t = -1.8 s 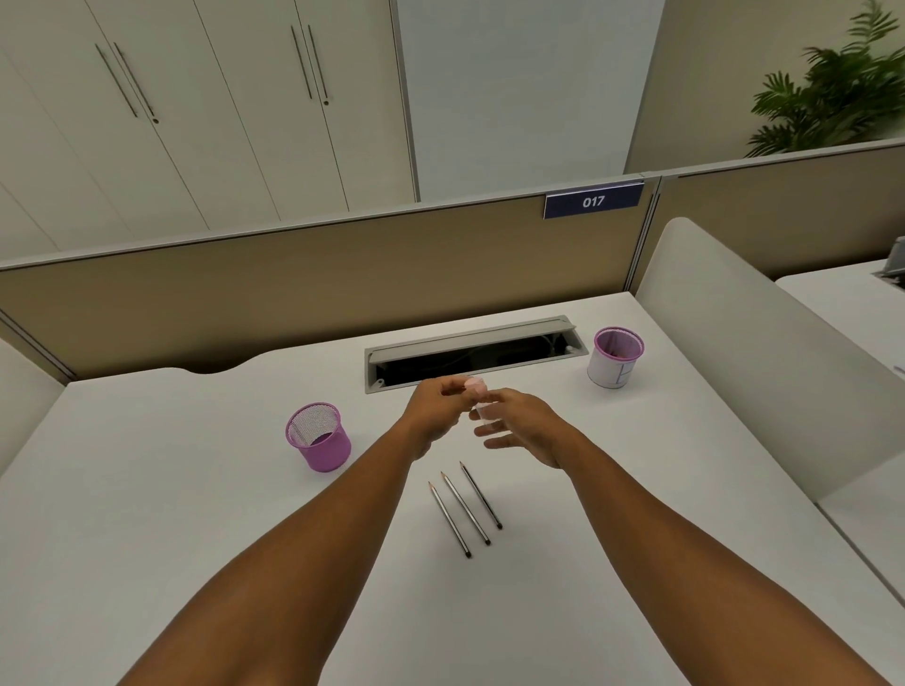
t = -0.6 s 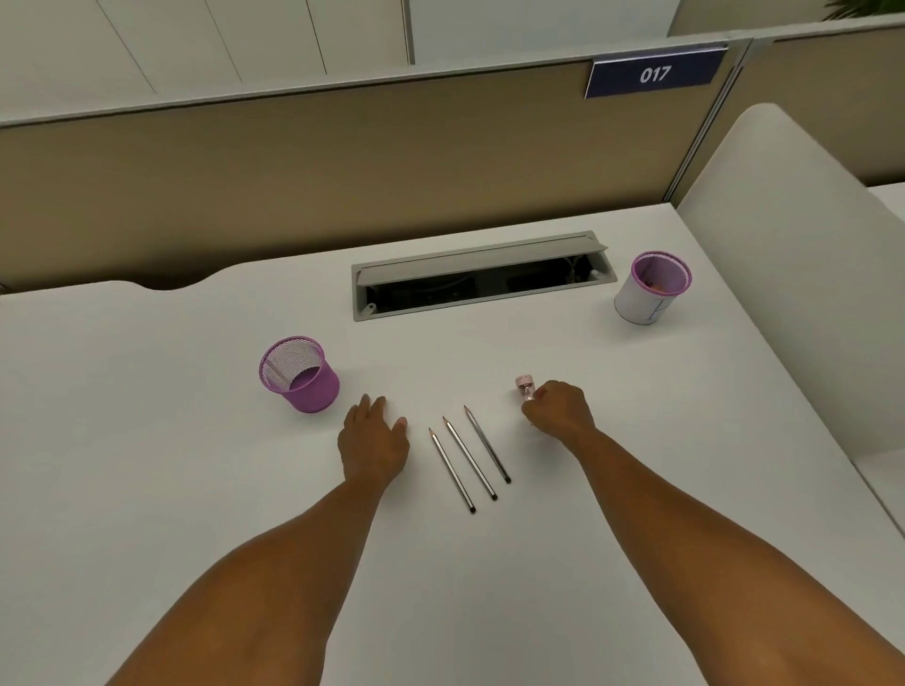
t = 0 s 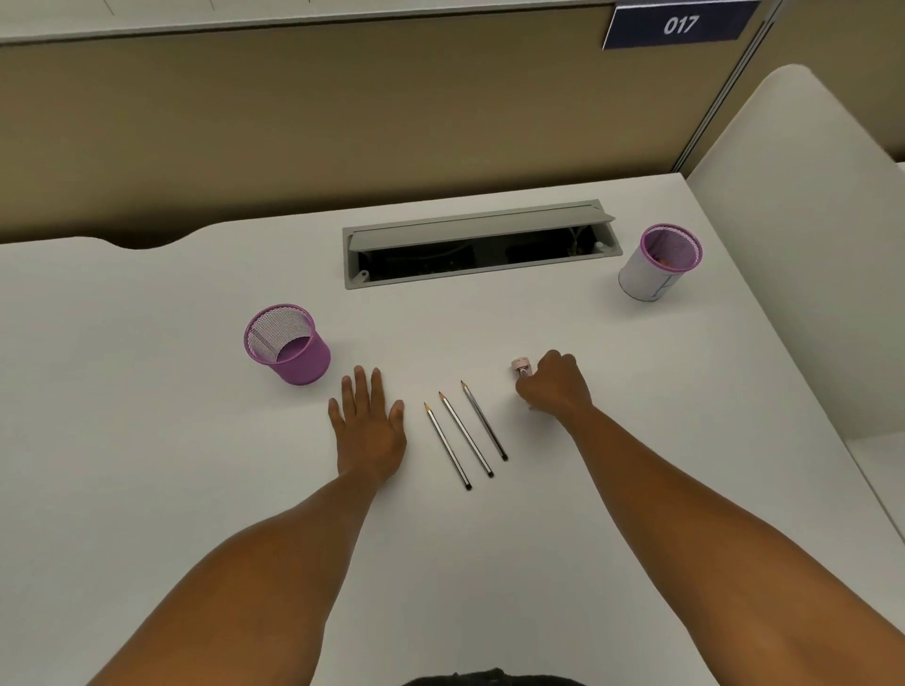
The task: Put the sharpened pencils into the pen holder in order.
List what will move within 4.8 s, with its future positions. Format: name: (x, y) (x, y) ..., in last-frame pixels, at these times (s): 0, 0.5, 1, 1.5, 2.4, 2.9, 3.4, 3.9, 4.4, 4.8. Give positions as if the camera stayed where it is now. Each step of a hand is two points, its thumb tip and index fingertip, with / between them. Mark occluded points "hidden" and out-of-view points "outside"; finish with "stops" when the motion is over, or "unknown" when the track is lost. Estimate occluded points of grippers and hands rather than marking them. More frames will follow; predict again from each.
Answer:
silver pencil: (448, 447) (448, 447) (448, 447) (436, 436) (281, 298) (281, 330) (287, 342) stops
right hand: (520, 371)/(539, 374) (444, 391)/(450, 386) (424, 409)/(432, 399) (408, 401)/(414, 391) (294, 259)/(290, 259) (305, 314)/(298, 314) (309, 324)/(310, 320) (382, 338)/(381, 335) (435, 384)/(435, 378) (442, 393)/(437, 389)

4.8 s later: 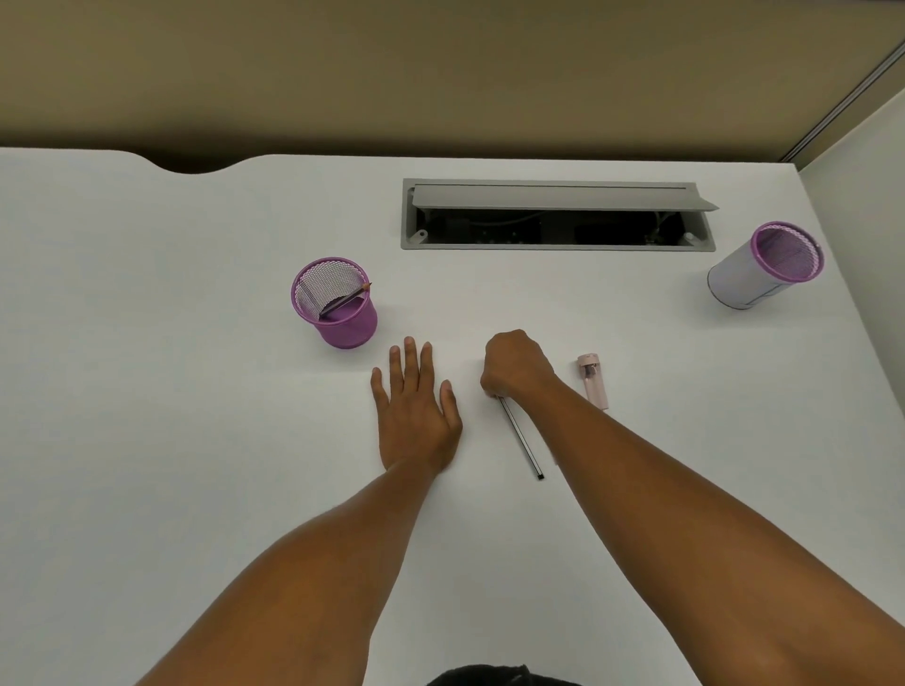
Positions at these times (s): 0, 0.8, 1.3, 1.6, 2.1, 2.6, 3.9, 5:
silver pencil: (519, 431) (427, 309) (363, 279) (357, 293) (346, 301) stops
dark silver pencil: (554, 453) (554, 453) hidden hidden hidden hidden (531, 414) (359, 286)
right hand: (500, 381)/(499, 376) (434, 258)/(429, 246) (397, 247)/(401, 240) (383, 275)/(387, 265) (364, 286)/(370, 284) (404, 283)/(413, 286) (522, 364)/(521, 363) (394, 256)/(398, 249)

